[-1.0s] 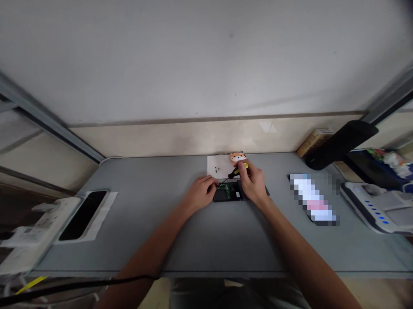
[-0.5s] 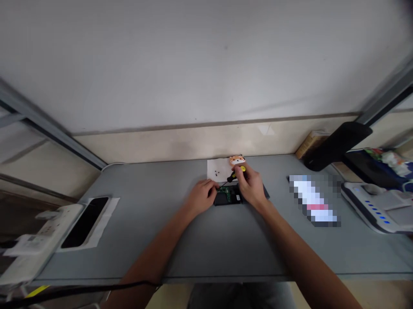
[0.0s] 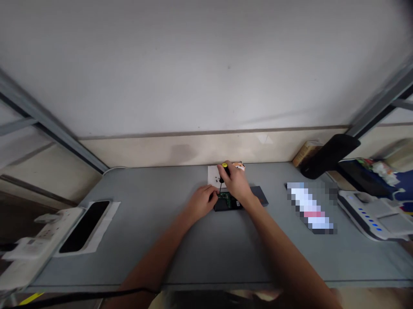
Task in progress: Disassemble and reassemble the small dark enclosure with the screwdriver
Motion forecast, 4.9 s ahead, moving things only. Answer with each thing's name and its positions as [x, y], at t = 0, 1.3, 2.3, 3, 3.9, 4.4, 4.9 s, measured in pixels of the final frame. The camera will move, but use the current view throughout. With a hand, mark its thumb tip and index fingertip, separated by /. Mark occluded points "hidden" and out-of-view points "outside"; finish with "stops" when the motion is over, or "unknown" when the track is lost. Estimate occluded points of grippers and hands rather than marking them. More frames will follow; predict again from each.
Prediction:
black and yellow screwdriver: [222, 178] [227, 176] [233, 175] [229, 177] [231, 176] [249, 188] [255, 196]
dark gray enclosure shell: [257, 197] [257, 197] [257, 197] [257, 197] [257, 197] [251, 200] [245, 200]
left hand: [213, 194]/[219, 196] [213, 194]/[219, 196] [214, 194]/[220, 196] [213, 194]/[219, 196] [214, 193]/[220, 196] [220, 212]/[223, 193] [221, 212]/[223, 189]
right hand: [217, 165]/[221, 173] [233, 159]/[226, 168] [232, 160]/[230, 170] [234, 160]/[227, 169] [223, 168]/[230, 168] [245, 199]/[239, 187] [255, 210]/[243, 195]

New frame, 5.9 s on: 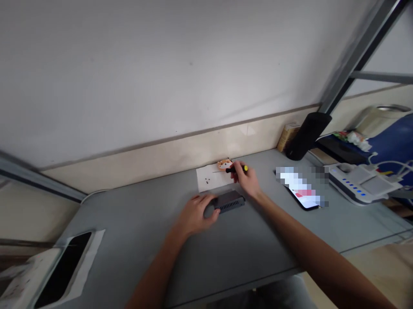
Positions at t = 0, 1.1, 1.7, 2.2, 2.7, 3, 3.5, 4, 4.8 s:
black and yellow screwdriver: [232, 170] [232, 183] [230, 174] [225, 176] [225, 176] [228, 174] [240, 175] stops
dark gray enclosure shell: [228, 202] [222, 196] [222, 196] [221, 197] [213, 199] [213, 198] [215, 196] stops
left hand: [216, 210]/[218, 200] [204, 200]/[212, 196] [206, 202]/[213, 202] [208, 202]/[214, 201] [198, 199]/[202, 201] [206, 198]/[211, 198] [211, 197]/[218, 195] [213, 197]/[219, 195] [215, 197]/[221, 193]
right hand: [234, 159]/[230, 170] [234, 169]/[234, 177] [233, 163]/[230, 173] [225, 167]/[223, 175] [225, 167]/[222, 175] [232, 163]/[226, 172] [250, 153]/[243, 171] stops

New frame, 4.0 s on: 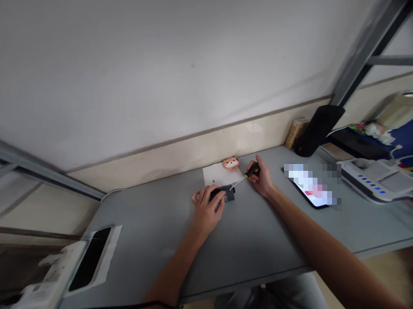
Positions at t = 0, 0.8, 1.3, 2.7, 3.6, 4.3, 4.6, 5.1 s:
black and yellow screwdriver: [247, 175] [246, 174] [247, 176] [236, 172] [247, 168] [240, 177] [239, 178] [232, 175]
dark gray enclosure shell: [223, 194] [223, 194] [224, 194] [225, 195] [234, 198] [231, 194] stops
left hand: [219, 194]/[225, 193] [221, 194]/[227, 191] [222, 194]/[228, 189] [217, 199]/[219, 191] [225, 204]/[225, 195] [219, 199]/[215, 188] [220, 198]/[218, 190] [220, 200]/[220, 198]
right hand: [255, 152]/[248, 170] [255, 150]/[248, 170] [253, 152]/[248, 170] [242, 157]/[236, 170] [256, 151]/[252, 163] [243, 162]/[243, 171] [242, 164]/[243, 172] [233, 163]/[233, 172]

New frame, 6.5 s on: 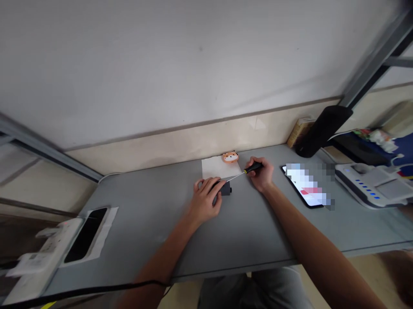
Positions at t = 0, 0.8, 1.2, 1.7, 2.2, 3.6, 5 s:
black and yellow screwdriver: [247, 171] [255, 165] [256, 164] [255, 166] [254, 165] [255, 163] [248, 198]
left hand: [216, 191]/[225, 182] [216, 193]/[226, 180] [209, 187]/[215, 182] [204, 180]/[204, 185] [205, 179]/[204, 184] [214, 194]/[212, 184] [214, 188]/[215, 186]
right hand: [253, 159]/[253, 164] [261, 156]/[262, 162] [261, 157]/[262, 163] [261, 160]/[261, 163] [261, 156]/[260, 162] [262, 154]/[261, 162] [246, 186]/[251, 202]

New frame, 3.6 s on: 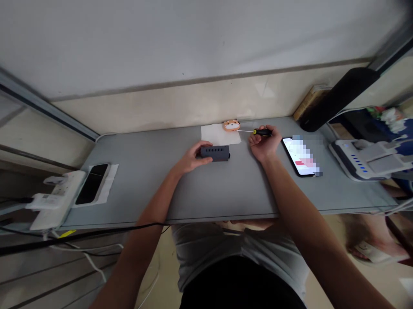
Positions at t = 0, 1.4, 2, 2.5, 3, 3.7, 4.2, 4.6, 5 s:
black and yellow screwdriver: [256, 131] [245, 160] [242, 162] [245, 164] [245, 174] [244, 176] [245, 175] [233, 182] [235, 178]
dark gray enclosure shell: [215, 154] [221, 160] [221, 159] [220, 156] stops
left hand: [212, 158]/[211, 149] [212, 153]/[213, 152] [211, 153]/[214, 152] [218, 160]/[220, 152] [217, 159]/[219, 151] [217, 159]/[218, 152] [216, 159]/[218, 152] [213, 156]/[218, 152] [213, 157]/[219, 156]
right hand: [265, 122]/[263, 131] [244, 149]/[247, 164] [241, 153]/[245, 168] [250, 155]/[245, 169] [249, 176]/[242, 176] [250, 177]/[241, 178] [252, 177]/[242, 178] [238, 186]/[231, 185] [239, 184]/[233, 182]

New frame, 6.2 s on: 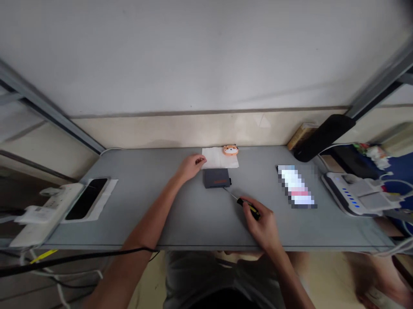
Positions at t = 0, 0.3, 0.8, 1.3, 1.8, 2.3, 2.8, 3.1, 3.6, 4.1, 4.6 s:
black and yellow screwdriver: [242, 203] [241, 204] [243, 205] [247, 196] [245, 192] [246, 193] [249, 192] [250, 192] [251, 191] [255, 188] [254, 189]
dark gray enclosure shell: [216, 178] [216, 178] [218, 180] [213, 189] [212, 188] [211, 187] [211, 187] [220, 192] stops
left hand: [205, 160]/[205, 164] [207, 161]/[208, 163] [223, 181]/[226, 176] [222, 180]/[223, 182] [222, 180]/[222, 184] [221, 180]/[221, 184] [221, 181]/[223, 181] [228, 180]/[230, 182] [227, 179]/[228, 182] [212, 173]/[216, 178] [206, 164]/[208, 167]
right hand: [244, 203]/[238, 199] [244, 205]/[238, 198] [246, 208]/[241, 202] [249, 193]/[244, 194] [248, 194]/[246, 191] [247, 198]/[244, 192] [251, 196]/[248, 191] [253, 195]/[249, 191] [254, 194]/[250, 190] [259, 191]/[257, 190] [259, 190]/[257, 190]

